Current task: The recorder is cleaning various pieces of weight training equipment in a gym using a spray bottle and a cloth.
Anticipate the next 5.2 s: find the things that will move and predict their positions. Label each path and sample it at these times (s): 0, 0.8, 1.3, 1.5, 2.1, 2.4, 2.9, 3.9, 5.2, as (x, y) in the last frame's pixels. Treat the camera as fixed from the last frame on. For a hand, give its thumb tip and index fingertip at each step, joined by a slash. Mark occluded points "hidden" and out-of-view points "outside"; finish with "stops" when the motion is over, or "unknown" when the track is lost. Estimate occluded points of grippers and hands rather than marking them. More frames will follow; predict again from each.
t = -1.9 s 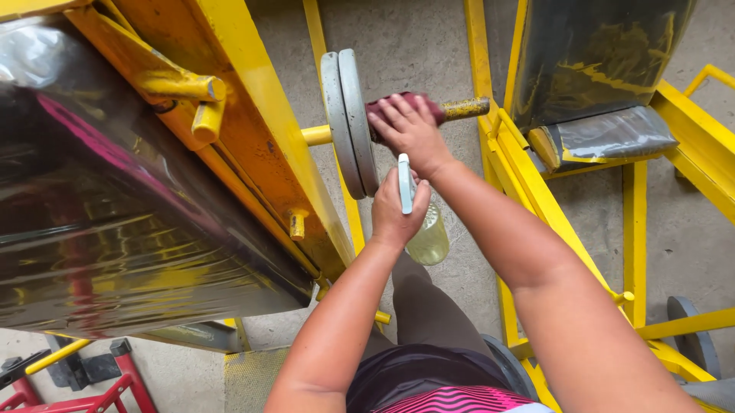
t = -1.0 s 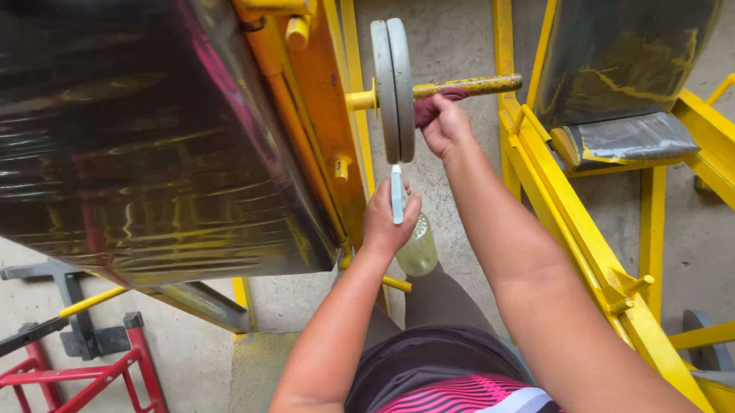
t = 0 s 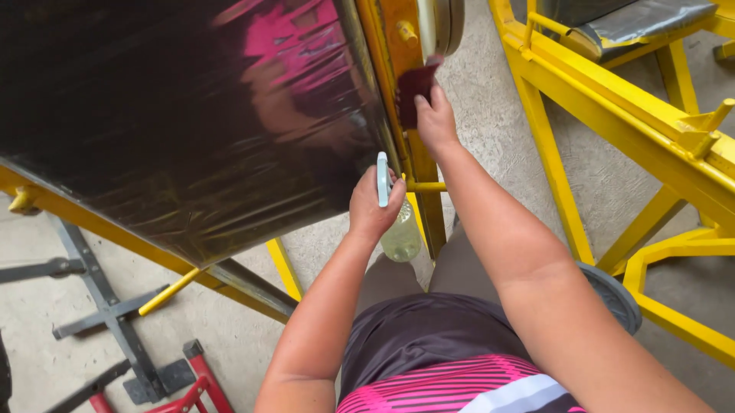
translucent yellow-green spray bottle: (395, 218) (389, 226) (389, 222) (392, 210) (446, 255) (447, 254) (448, 254) (445, 254) (404, 270)
maroon cleaning cloth: (416, 92) (414, 169) (451, 174) (467, 174) (563, 258) (533, 243) (563, 243) (510, 249) (455, 314)
left hand: (400, 181)/(391, 178) (399, 194)/(390, 189) (413, 197)/(403, 186) (421, 193)/(413, 178) (486, 268)/(486, 244) (488, 263)/(492, 240) (489, 264)/(492, 240) (487, 264)/(485, 241) (445, 275)/(452, 258)
right hand: (418, 98)/(422, 83) (417, 185)/(411, 169) (475, 187)/(465, 172) (487, 199)/(484, 177) (553, 269)/(571, 274) (552, 239)/(538, 235) (550, 235)/(565, 259) (486, 245)/(509, 268) (447, 316)/(450, 302)

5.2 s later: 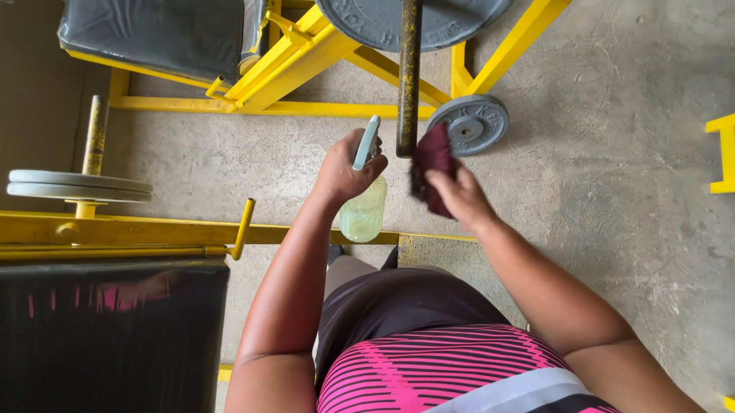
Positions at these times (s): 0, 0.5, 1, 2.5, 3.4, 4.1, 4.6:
translucent yellow-green spray bottle: (363, 193) (354, 186) (350, 186) (319, 119) (335, 92) (312, 125) (299, 121)
maroon cleaning cloth: (434, 166) (402, 71) (408, 32) outside (448, 37) (424, 7) (461, 5)
left hand: (382, 160)/(374, 147) (375, 157)/(368, 139) (372, 159)/(366, 143) (339, 87)/(326, 67) (352, 81)/(344, 32) (324, 114)/(319, 69) (311, 110)/(306, 71)
right hand: (428, 174)/(425, 165) (390, 94)/(428, 52) (400, 72)/(428, 18) (376, 33)/outside (468, 51)/(492, 23) (436, 9)/outside outside

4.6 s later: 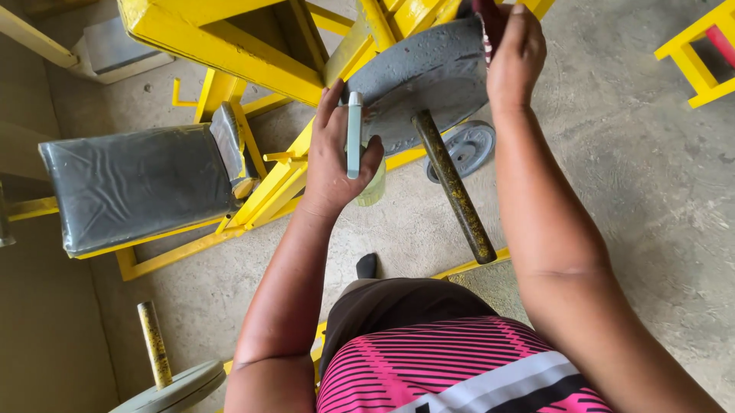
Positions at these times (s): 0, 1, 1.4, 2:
translucent yellow-green spray bottle: (364, 161) (378, 186) (385, 189) (418, 178)
maroon cleaning cloth: (489, 23) (370, 89) (410, 58) (519, 29)
left hand: (373, 148)/(364, 113) (387, 171)/(378, 138) (394, 175)/(385, 136) (425, 164)/(420, 122)
right hand: (505, 14)/(487, 16) (391, 68)/(395, 69) (444, 40)/(439, 48) (547, 11)/(516, 29)

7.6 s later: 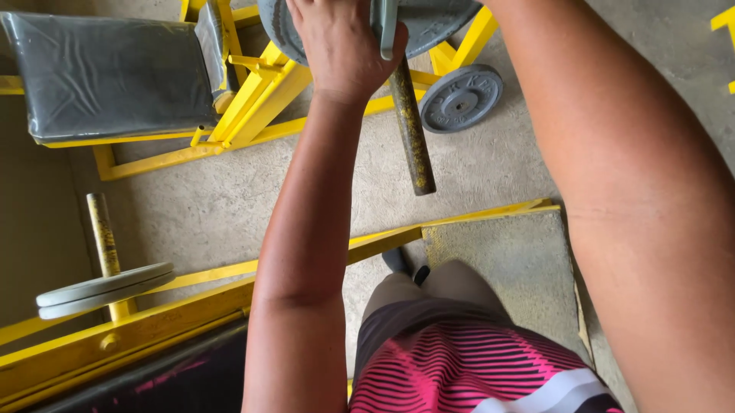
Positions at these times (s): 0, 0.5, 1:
translucent yellow-green spray bottle: hidden (373, 28) (358, 20)

